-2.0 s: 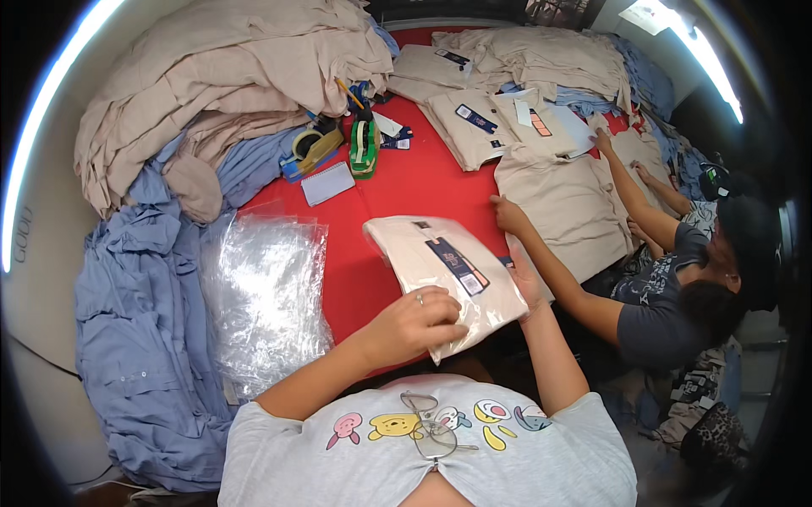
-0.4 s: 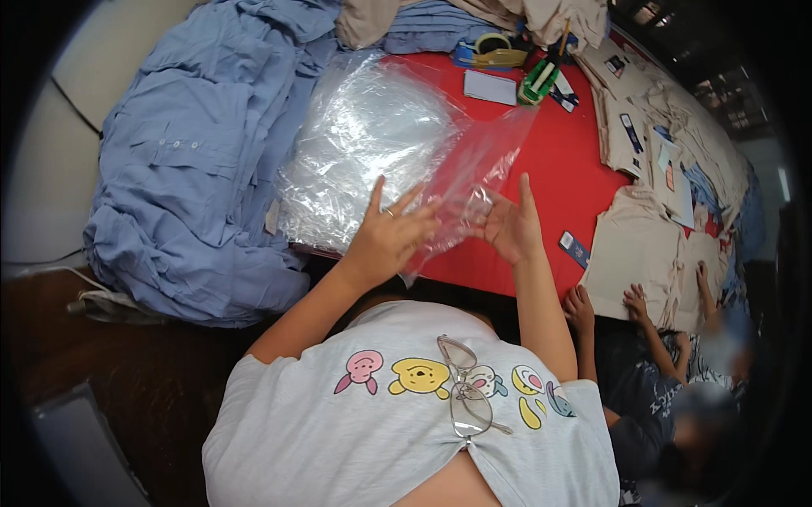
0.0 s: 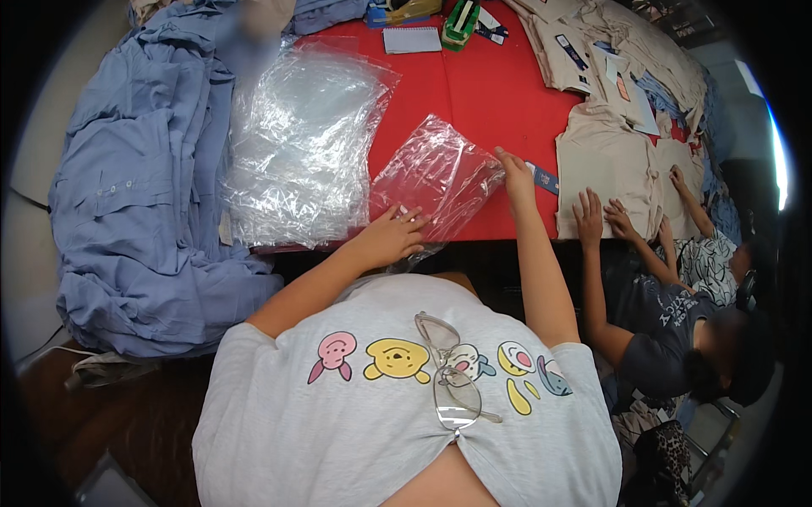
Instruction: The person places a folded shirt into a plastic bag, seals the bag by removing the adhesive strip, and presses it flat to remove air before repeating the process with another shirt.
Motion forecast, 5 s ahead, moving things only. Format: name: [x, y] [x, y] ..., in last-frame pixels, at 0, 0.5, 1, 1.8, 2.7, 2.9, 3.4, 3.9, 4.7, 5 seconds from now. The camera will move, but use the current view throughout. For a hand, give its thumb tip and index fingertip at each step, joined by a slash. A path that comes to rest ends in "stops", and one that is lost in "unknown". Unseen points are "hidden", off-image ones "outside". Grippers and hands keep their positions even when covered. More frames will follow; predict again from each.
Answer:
clear plastic bag: [434, 181] [474, 194] [497, 179] [470, 166] [524, 311] [520, 296] [530, 246] [534, 248] [505, 289] [472, 303]
folded beige shirt with tags: [618, 85] [618, 85] [618, 85] [618, 85] [618, 85] [618, 85] [618, 85] [603, 86] [472, 147] [434, 181]
left hand: [419, 249]/[421, 238] [427, 178]/[420, 104] [469, 128]/[468, 130] [357, 140]/[341, 125] [509, 277]/[526, 280] [508, 264]/[517, 270] [588, 97]/[586, 101] [594, 78]/[580, 76] [450, 146]/[436, 126] [408, 183]/[372, 160]
right hand: [491, 154]/[490, 152] [531, 186]/[519, 180] [583, 186]/[576, 154] [552, 179]/[537, 184] [558, 358]/[549, 351] [562, 321]/[564, 316] [526, 274]/[533, 275] [530, 275]/[535, 284] [505, 314]/[503, 306] [485, 323]/[478, 316]

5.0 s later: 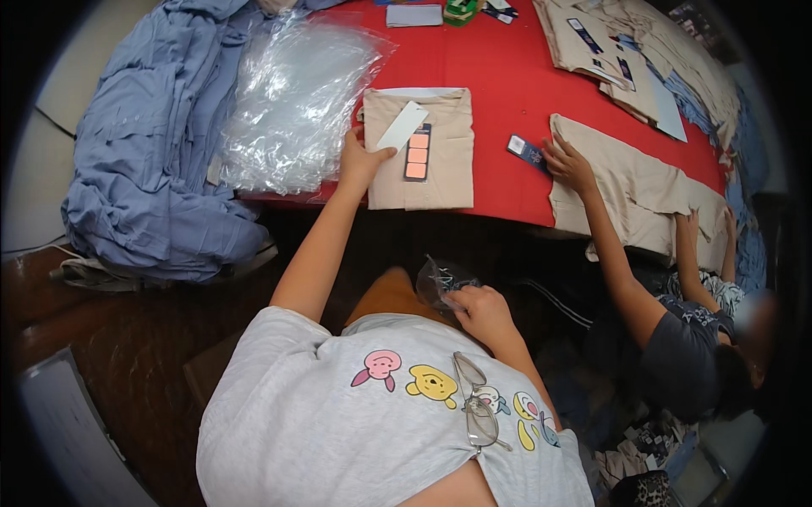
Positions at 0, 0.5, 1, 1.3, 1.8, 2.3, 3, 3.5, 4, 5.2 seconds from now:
clear plastic bag: [443, 284] [428, 255] [453, 244] [447, 244] [445, 243] [445, 242] [437, 233] [409, 224] [404, 221] [392, 233]
left hand: [394, 150]/[363, 126] [436, 166]/[421, 145] [384, 123]/[386, 133] [379, 89]/[403, 96] [426, 106]/[428, 78] [452, 224]/[458, 187] [401, 233]/[404, 230] [358, 208]/[359, 206] [364, 181]/[362, 175] [358, 213]/[359, 207]
right hand: [455, 310]/[448, 299] [441, 281]/[439, 270] [465, 184]/[469, 186] [452, 192]/[457, 183] [468, 249]/[466, 229] [464, 252]/[461, 248] [486, 218]/[482, 215] [462, 201]/[462, 197] [453, 200]/[455, 197] [499, 142]/[485, 154]

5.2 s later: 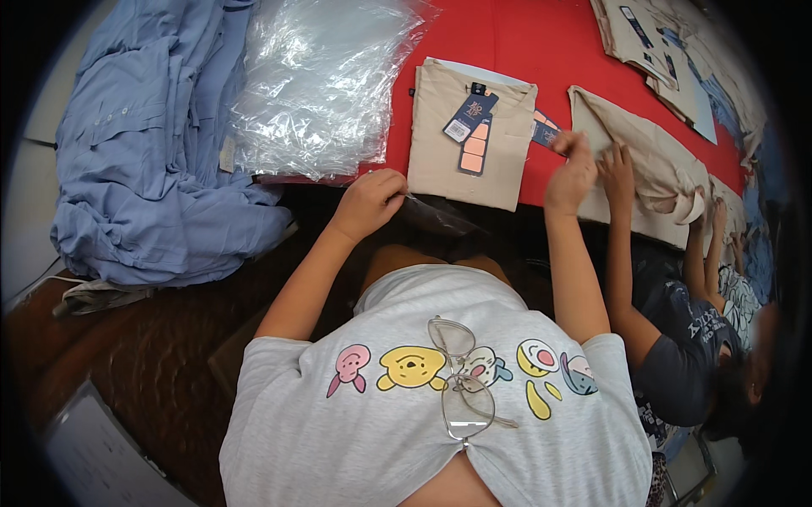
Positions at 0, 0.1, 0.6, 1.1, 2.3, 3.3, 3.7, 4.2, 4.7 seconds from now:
clear plastic bag: [438, 218] [439, 214] [448, 218] [460, 221] [455, 193] [461, 175] [467, 160] [464, 164] [469, 207]
left hand: [400, 196]/[401, 190] [400, 193]/[401, 187] [405, 201]/[407, 196] [412, 189]/[410, 186] [406, 148]/[406, 141] [419, 134]/[419, 129] [423, 115]/[426, 109] [423, 115]/[423, 107] [435, 190]/[441, 180]
right hand: [558, 134]/[541, 144] [558, 171]/[549, 177] [481, 224]/[492, 205] [513, 218]/[516, 215] [511, 175]/[514, 167] [516, 154]/[522, 153] [526, 138]/[527, 130] [531, 138]/[536, 134] [520, 198]/[526, 198]

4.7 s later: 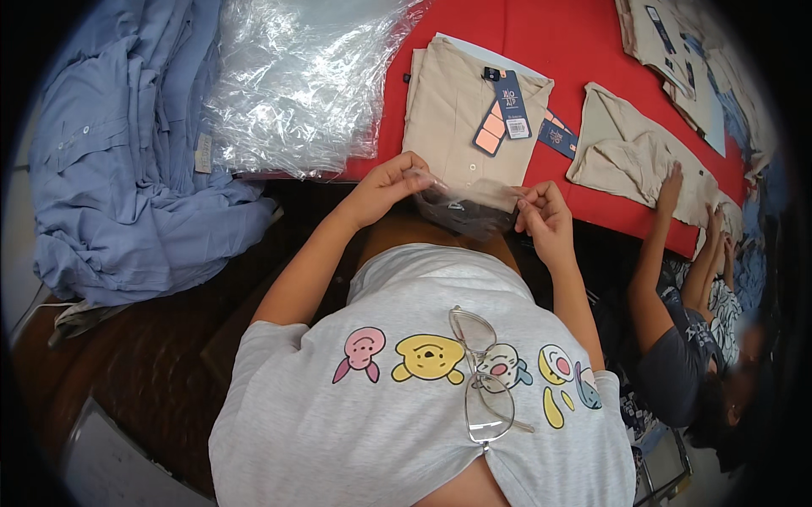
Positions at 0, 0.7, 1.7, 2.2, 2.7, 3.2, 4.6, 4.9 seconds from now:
clear plastic bag: [466, 208] [448, 207] [437, 208] [446, 217] [453, 254] [461, 231] [441, 220] [440, 215]
left hand: [430, 190]/[437, 178] [396, 189]/[397, 183] [388, 192]/[388, 184] [394, 174]/[389, 167] [415, 268]/[408, 263] [422, 249]/[422, 246] [395, 200]/[388, 192] [390, 182]/[384, 175]
right hand: [521, 198]/[527, 199] [501, 193]/[505, 188] [503, 198]/[510, 196] [508, 193]/[514, 194] [501, 246]/[508, 249] [513, 221]/[522, 220] [502, 220]/[510, 221] [499, 204]/[497, 189]

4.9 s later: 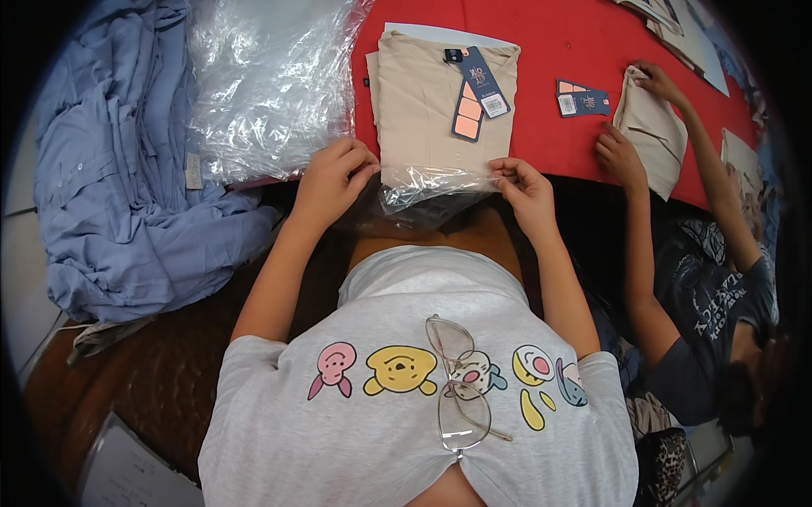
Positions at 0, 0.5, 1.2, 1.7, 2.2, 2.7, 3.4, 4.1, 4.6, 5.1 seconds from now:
clear plastic bag: [434, 196] [442, 204] [450, 180] [457, 171] [448, 174] [454, 169] [458, 163] [451, 168] [453, 165] [442, 155]
left hand: [375, 170]/[368, 164] [391, 178]/[384, 171] [392, 160]/[383, 155] [428, 171]/[418, 149] [404, 135]/[396, 131] [421, 105]/[419, 87] [479, 77]/[469, 40] [388, 147]/[382, 142] [393, 173]/[388, 162] [384, 130]/[381, 125]
right hand: [497, 178]/[493, 162] [495, 198]/[495, 197] [509, 128]/[513, 124] [507, 119]/[510, 114] [510, 128]/[510, 124] [498, 114]/[495, 103] [500, 120]/[501, 112] [498, 120]/[498, 112] [498, 122]/[501, 117] [499, 112]/[504, 108]

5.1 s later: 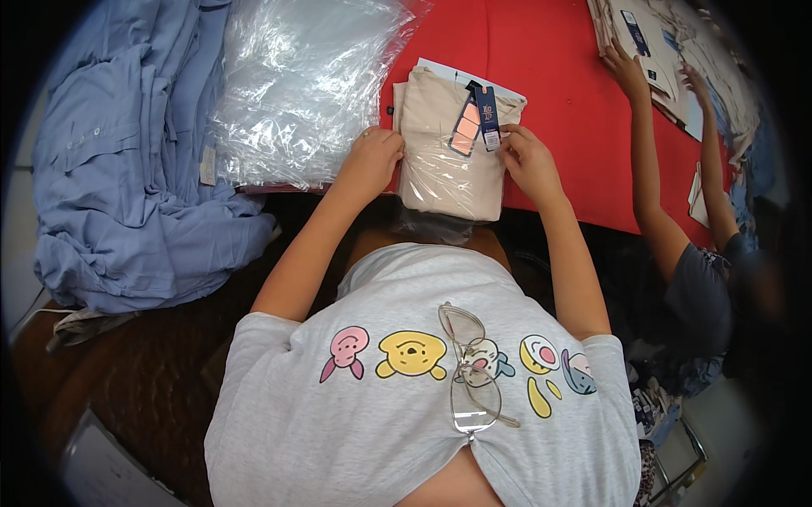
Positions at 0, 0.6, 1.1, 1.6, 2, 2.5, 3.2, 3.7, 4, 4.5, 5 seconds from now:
clear plastic bag: [448, 185] [453, 170] [449, 173] [489, 93] [484, 57] [470, 67] [471, 58] [484, 60] [503, 62] [504, 69] [509, 82]
folded beige shirt with tags: [455, 142] [453, 140] [451, 147] [500, 42] [476, 106] [468, 101] [466, 93] [475, 82] [500, 70] [508, 68] [514, 69]
left hand: [398, 156]/[396, 150] [399, 148]/[396, 144] [399, 153]/[381, 128] [459, 79]/[453, 53] [407, 126]/[436, 115] [463, 172]/[484, 114] [470, 104]/[454, 105] [470, 150]/[496, 107] [481, 128]/[489, 86] [486, 128]/[526, 88] [497, 128]/[516, 94]
right hand: [502, 152]/[506, 148] [502, 119]/[507, 116] [518, 134]/[525, 120] [555, 79]/[559, 44] [550, 148]/[554, 130] [491, 189]/[493, 175] [524, 130]/[517, 132] [487, 151]/[483, 146] [492, 154]/[490, 159] [503, 135]/[505, 137] [509, 171]/[510, 180]

